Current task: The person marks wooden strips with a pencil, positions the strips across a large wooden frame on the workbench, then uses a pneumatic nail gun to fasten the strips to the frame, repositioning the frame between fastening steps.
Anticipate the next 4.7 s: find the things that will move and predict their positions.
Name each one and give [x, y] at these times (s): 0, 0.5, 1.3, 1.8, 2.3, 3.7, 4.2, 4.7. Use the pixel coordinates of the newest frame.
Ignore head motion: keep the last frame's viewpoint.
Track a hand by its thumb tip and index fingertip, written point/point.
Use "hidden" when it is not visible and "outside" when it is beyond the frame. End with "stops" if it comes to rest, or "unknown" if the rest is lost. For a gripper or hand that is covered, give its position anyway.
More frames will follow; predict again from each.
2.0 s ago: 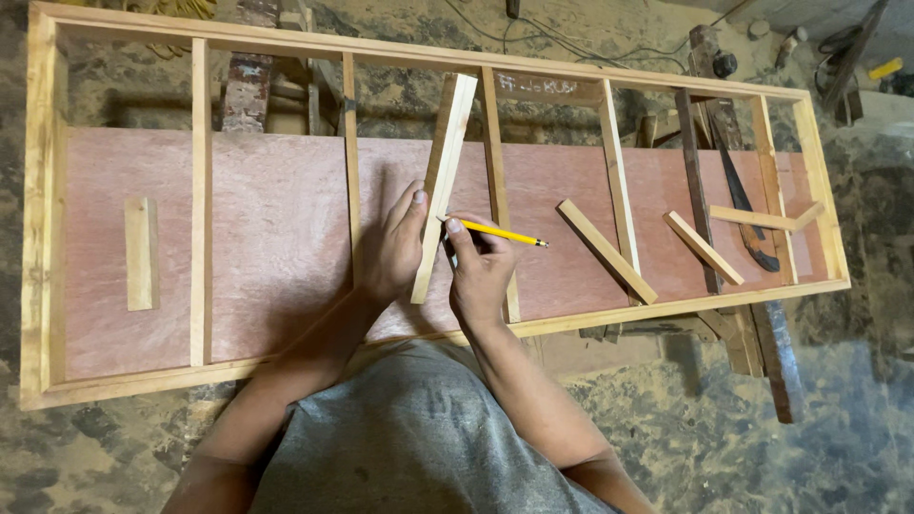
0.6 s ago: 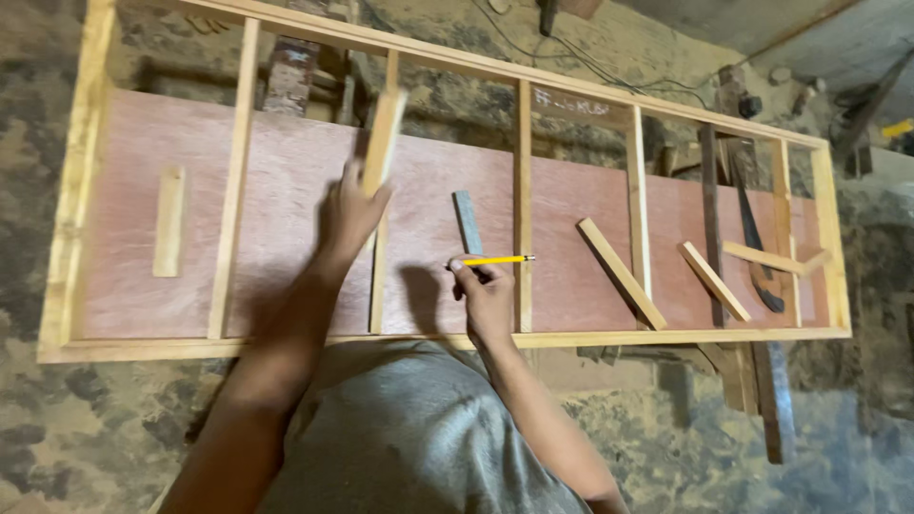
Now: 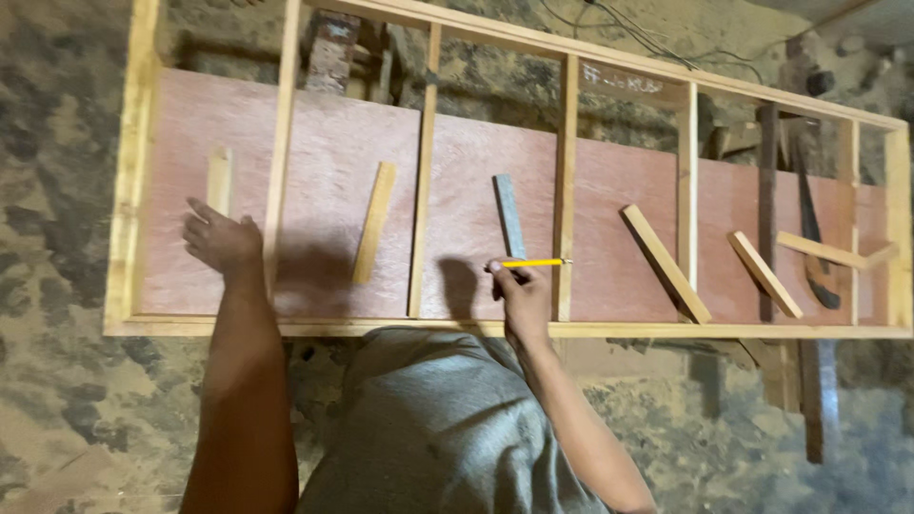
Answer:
yellow pencil: [530, 263] [545, 228] [616, 189] [613, 188] [570, 222] [630, 178] [584, 207] [566, 224]
wooden strip with one dark face: [220, 186] [365, 203] [515, 239] [512, 235] [504, 207] [525, 219] [519, 193] [517, 160]
left hand: [234, 203]/[189, 191] [360, 221]/[360, 211] [489, 239]/[512, 230] [487, 236]/[505, 222] [474, 211]/[502, 202] [495, 220]/[522, 204] [488, 193]/[521, 186] [483, 167]/[517, 158]
right hand: [493, 265]/[489, 265] [509, 224]/[505, 225] [577, 175]/[575, 165] [576, 172]/[572, 163] [526, 210]/[522, 204] [589, 155]/[582, 146] [539, 191]/[535, 184] [519, 210]/[516, 204]

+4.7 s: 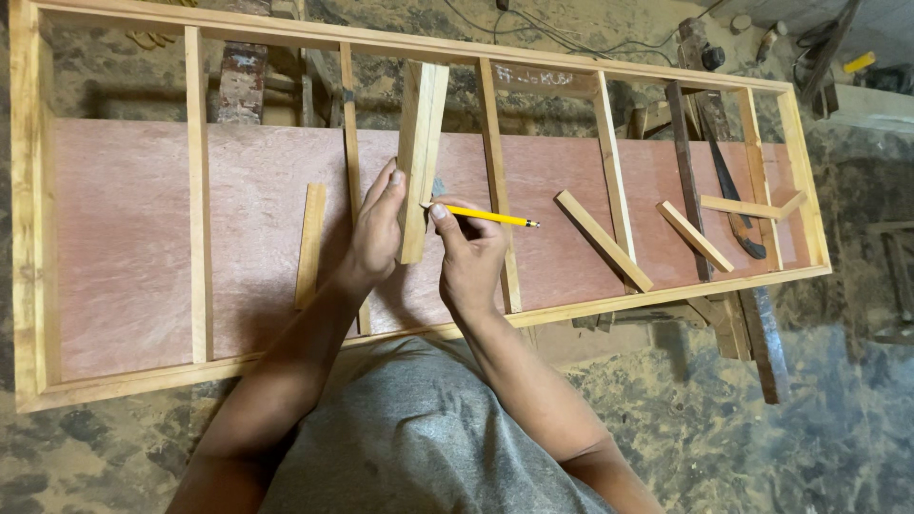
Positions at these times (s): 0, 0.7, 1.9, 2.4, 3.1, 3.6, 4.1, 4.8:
yellow pencil: [483, 216] [443, 243] [513, 330] hidden hidden hidden hidden hidden
wooden strip with one dark face: [420, 160] [373, 93] [140, 258] stops
pale wooden strip: [697, 236] [697, 236] [697, 236] [697, 236] [697, 236] [697, 236] [698, 246] [724, 246]
tan wooden strip: [741, 207] [741, 207] [741, 207] [741, 207] [741, 207] [741, 207] [741, 207] [701, 233]
left hand: [395, 173]/[427, 160] [350, 112]/[379, 114] [433, 285]/[432, 267] [433, 288]/[429, 279] [502, 330]/[500, 319] [641, 286]/[644, 276] [678, 249]/[673, 262] [701, 221]/[694, 225]
right hand: [435, 209]/[433, 204] [401, 253]/[401, 253] [490, 345]/[488, 337] unknown

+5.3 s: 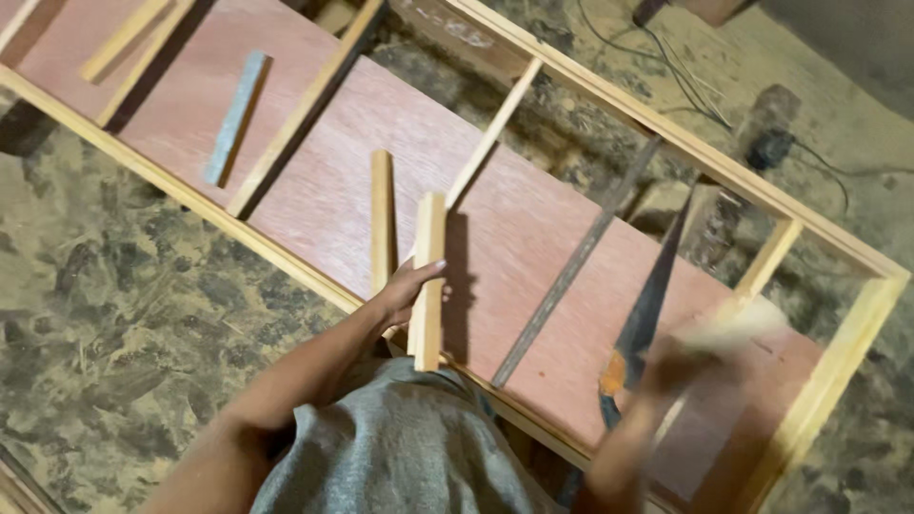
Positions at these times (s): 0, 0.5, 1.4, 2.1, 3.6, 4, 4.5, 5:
light wooden strip: [126, 39] [126, 39] [126, 39] [145, 82] outside outside outside outside
long two-tone wooden strip: [381, 224] [381, 228] [135, 187] [71, 70] outside outside outside outside
pale wooden strip: [418, 286] [295, 265] [74, 193] [13, 34] outside outside outside outside
tan wooden strip: [431, 281] [357, 326] [166, 249] hidden hidden hidden hidden hidden
short wooden strip: [728, 331] [339, 271] [131, 203] [75, 103] outside hidden hidden hidden
blue-gray wooden strip: [237, 119] [237, 119] [229, 111] [153, 18] outside outside outside outside
left hand: [444, 263]/[445, 261] [315, 255]/[335, 244] [103, 183]/[135, 172] [43, 69]/[86, 76] outside outside outside outside
right hand: [668, 318]/[686, 310] [373, 250]/[399, 218] [185, 133]/[204, 142] [90, 28]/[125, 29] outside outside outside outside

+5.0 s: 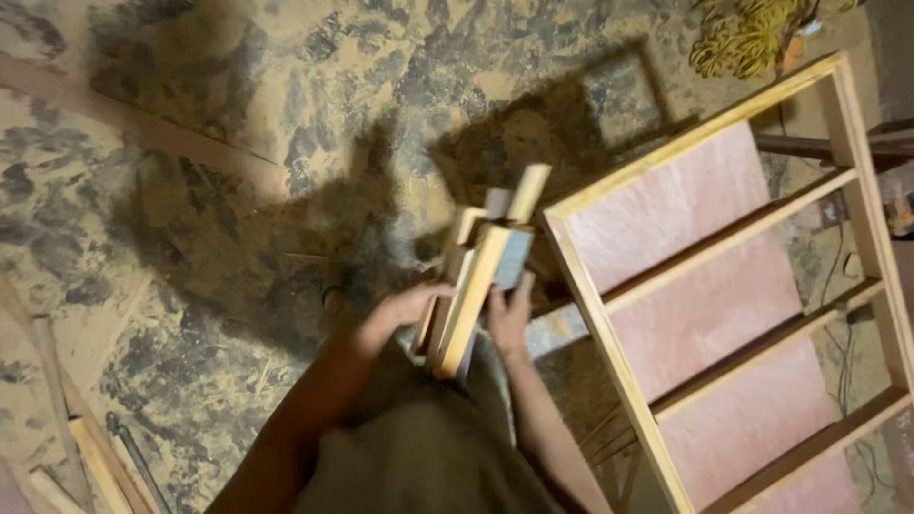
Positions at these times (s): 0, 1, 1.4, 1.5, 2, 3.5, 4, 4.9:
blue-gray wooden strip: [510, 264] [435, 225] hidden hidden hidden hidden hidden hidden
hand saw with orange and black handle: hidden hidden outside outside outside outside outside [628, 488]
large wooden frame with plywood panel: [771, 385] [771, 385] [771, 385] [771, 385] [771, 385] [771, 385] [771, 385] [740, 409]
left hand: [465, 283]/[477, 292] [388, 270]/[377, 256] [438, 325]/[417, 324] [461, 363]/[435, 360] outside outside outside [698, 467]/[680, 443]
right hand: [491, 272]/[512, 250] [435, 313]/[442, 313] [521, 459]/[519, 463] [531, 491]/[526, 493] outside outside outside outside

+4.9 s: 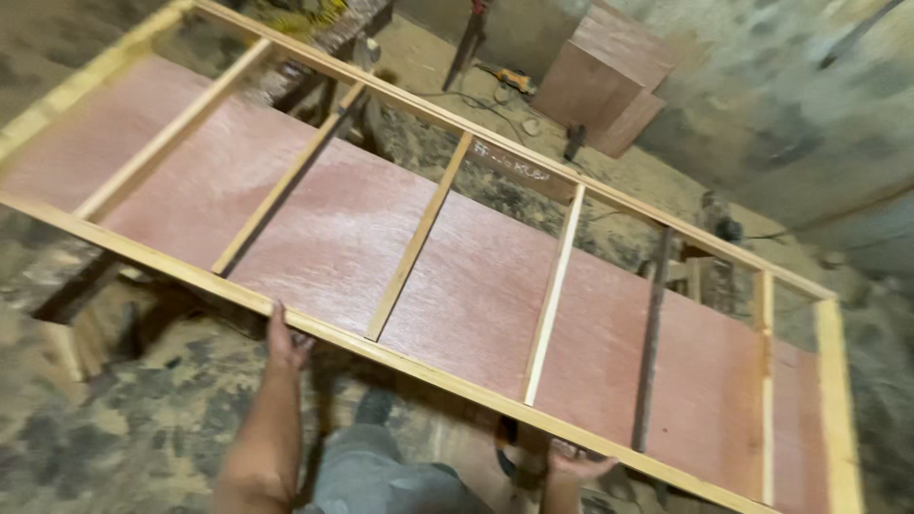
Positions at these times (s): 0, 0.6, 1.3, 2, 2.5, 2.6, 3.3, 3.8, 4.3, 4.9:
large wooden frame with plywood panel: [421, 250] [414, 296] [499, 225] [534, 155] [494, 162] [503, 157] [452, 238] [427, 256] [434, 229] [440, 226]
left hand: [275, 288]/[298, 293] [233, 328]/[248, 331] [154, 158]/[161, 140] [413, 33]/outside [444, 39]/[413, 19] [447, 58]/[417, 42] [488, 124]/[452, 117] [488, 155]/[476, 130] [378, 289]/[383, 259] [283, 248]/[292, 262]
right hand: [625, 437]/[591, 410] [612, 497]/[585, 486] outside [641, 279]/[612, 269] [585, 263]/[556, 253] [592, 267]/[563, 255] [546, 418]/[521, 391] [533, 443]/[511, 418] [564, 467]/[537, 433] [597, 434]/[560, 405]

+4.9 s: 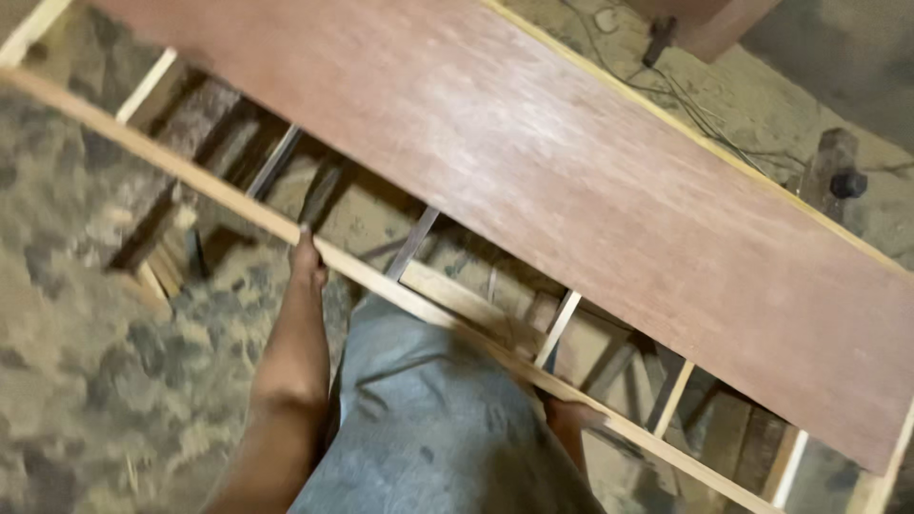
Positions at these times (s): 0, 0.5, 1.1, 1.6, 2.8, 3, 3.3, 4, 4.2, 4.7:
large wooden frame with plywood panel: [478, 164] [480, 173] [473, 166] [442, 172] [372, 135] [365, 132] [338, 128] [409, 157] [445, 185] [476, 179]
left hand: [301, 209]/[313, 219] [311, 235]/[328, 245] [311, 235]/[324, 242] [282, 241]/[314, 258] [32, 362]/[53, 360] outside outside [120, 136]/[121, 131] [136, 158]/[130, 145] [276, 216]/[271, 201]
right hand: [627, 415]/[592, 375] [642, 429]/[603, 386] [633, 414]/[599, 393] [577, 399]/[559, 408] [258, 221]/[289, 239] [257, 218]/[286, 237] [241, 212]/[268, 209] [378, 348]/[375, 353] [487, 379]/[486, 350] [537, 380]/[505, 374]

